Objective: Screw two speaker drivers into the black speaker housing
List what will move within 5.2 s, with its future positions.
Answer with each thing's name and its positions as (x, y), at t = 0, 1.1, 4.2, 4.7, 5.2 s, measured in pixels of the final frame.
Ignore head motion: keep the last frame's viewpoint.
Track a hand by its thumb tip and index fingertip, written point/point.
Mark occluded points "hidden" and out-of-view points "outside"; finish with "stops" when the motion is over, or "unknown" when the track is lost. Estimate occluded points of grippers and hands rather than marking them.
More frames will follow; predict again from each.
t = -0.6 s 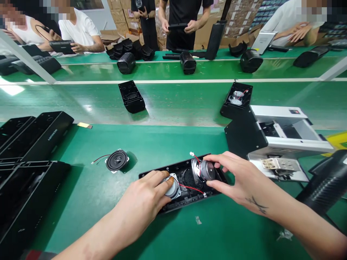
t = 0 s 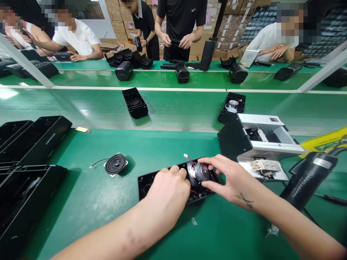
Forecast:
black speaker housing: (182, 184) (174, 187) (195, 205) (197, 204) (200, 205)
silver-backed speaker driver with red wire: hidden (165, 189) (184, 194) (188, 194) (188, 194)
silver-backed speaker driver with red wire: (199, 173) (192, 180) (209, 204) stops
left hand: (176, 193)/(181, 197) (163, 199)/(172, 194) (184, 213)/(212, 199) (188, 214)/(216, 201) (193, 222)/(217, 205)
right hand: (205, 179)/(198, 163) (197, 189)/(186, 175) unknown

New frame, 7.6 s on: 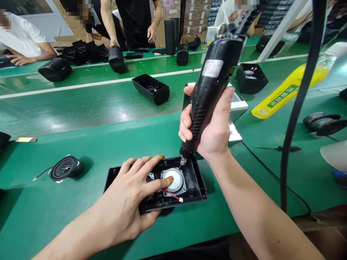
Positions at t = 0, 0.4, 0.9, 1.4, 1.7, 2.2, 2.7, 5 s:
black speaker housing: (156, 186) (156, 187) (157, 187) (156, 187) (156, 189) (151, 189) (153, 186) (149, 193)
black electric screwdriver: (209, 90) (217, 88) (218, 86) (217, 89) (289, 66) hidden hidden hidden
left hand: (151, 205)/(172, 182) (152, 206)/(173, 183) (151, 206)/(173, 183) (151, 206)/(173, 183) (163, 192)/(173, 164) (180, 170)/(176, 174) (186, 181)/(179, 167) (181, 192)/(189, 193)
right hand: (246, 80)/(184, 92) (263, 75)/(183, 88) (264, 83)/(184, 89) (257, 85)/(186, 90) unknown

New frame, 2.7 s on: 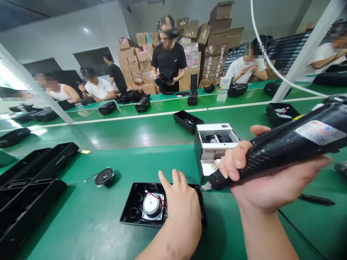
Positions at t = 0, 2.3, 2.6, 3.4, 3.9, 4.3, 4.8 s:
silver-backed speaker driver with red wire: hidden (178, 199) (176, 204) (181, 205) stops
black electric screwdriver: (290, 144) hidden hidden (216, 143) (216, 143) (212, 144) (211, 144)
left hand: (194, 209)/(188, 194) (184, 209)/(190, 212) (178, 217)/(181, 199) (180, 218)/(184, 196) (177, 209)/(184, 196) stops

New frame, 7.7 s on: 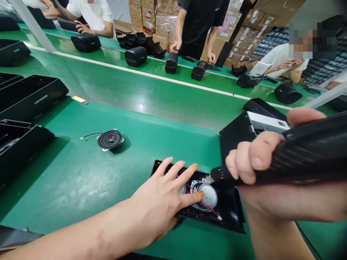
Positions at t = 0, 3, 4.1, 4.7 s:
black speaker housing: (196, 199) (206, 201) (202, 200) (200, 199)
silver-backed speaker driver with red wire: (182, 190) (188, 193) stops
silver-backed speaker driver with red wire: (206, 196) (215, 202) stops
left hand: (179, 220)/(204, 195) (180, 198)/(196, 184) (189, 206)/(198, 186) (188, 201)/(195, 187)

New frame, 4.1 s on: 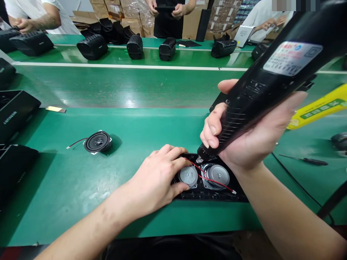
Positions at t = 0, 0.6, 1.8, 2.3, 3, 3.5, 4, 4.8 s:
black electric screwdriver: (268, 83) (265, 84) hidden hidden hidden (207, 86) (200, 93) (188, 111)
left hand: (188, 186)/(194, 166) (187, 182)/(191, 168) (174, 205)/(182, 169) (169, 193)/(183, 176) (178, 203)/(183, 179) (179, 202)/(184, 178) (178, 201)/(183, 179) (177, 201)/(182, 180)

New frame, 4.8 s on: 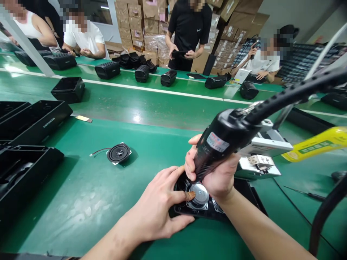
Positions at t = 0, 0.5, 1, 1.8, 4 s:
black speaker housing: (216, 198) (209, 197) (205, 187) (209, 189) (204, 187)
silver-backed speaker driver with red wire: (198, 196) (194, 193) (198, 186) hidden hidden
silver-backed speaker driver with red wire: (218, 205) (218, 205) (218, 205) (222, 189) (217, 186)
black electric screwdriver: (218, 143) outside outside hidden outside
left hand: (190, 220)/(196, 199) (181, 209)/(189, 193) (210, 213)/(218, 184) (215, 196)/(213, 202) (195, 188)/(218, 189)

